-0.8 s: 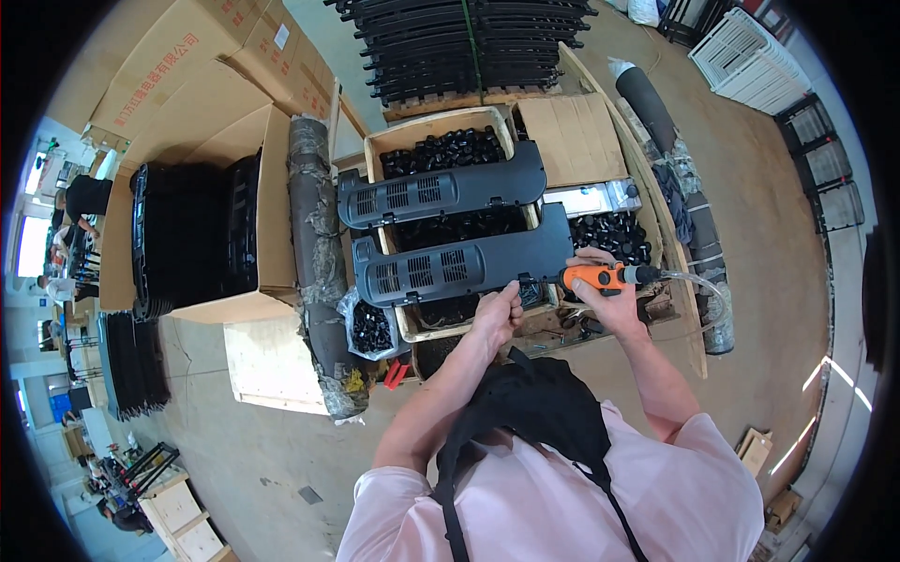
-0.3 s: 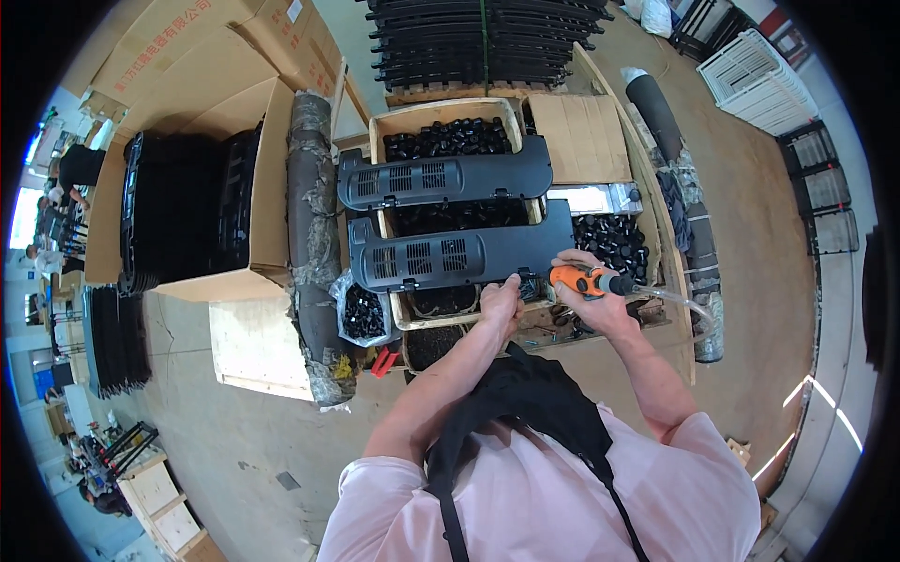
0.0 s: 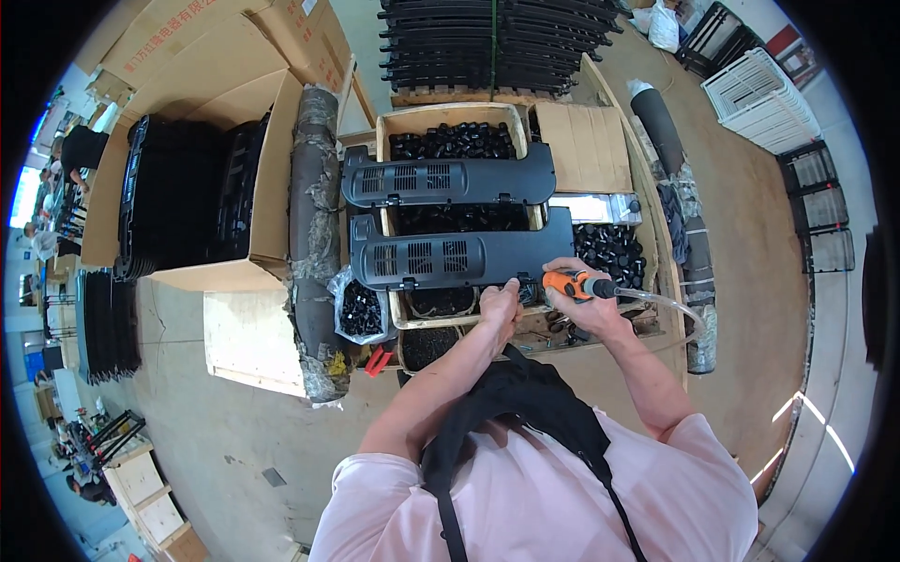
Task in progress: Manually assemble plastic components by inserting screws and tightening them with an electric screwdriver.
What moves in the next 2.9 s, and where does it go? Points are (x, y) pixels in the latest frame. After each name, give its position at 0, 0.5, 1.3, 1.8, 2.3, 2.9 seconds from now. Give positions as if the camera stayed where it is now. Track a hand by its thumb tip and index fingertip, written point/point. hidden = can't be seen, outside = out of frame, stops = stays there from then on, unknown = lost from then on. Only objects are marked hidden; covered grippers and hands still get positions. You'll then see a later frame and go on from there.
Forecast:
orange electric screwdriver: (574, 285) (597, 283) (605, 293) (591, 307) (589, 317) (581, 299)
left hand: (515, 277)/(513, 291) (516, 282)/(517, 293) (502, 288)/(514, 291) (500, 284)/(516, 289) (505, 284)/(522, 283) (492, 291)/(500, 292)
right hand: (552, 292)/(552, 269) (570, 293)/(574, 256) (588, 295)/(592, 264) (568, 313)/(575, 279) (566, 318)/(580, 287) (555, 300)/(569, 269)

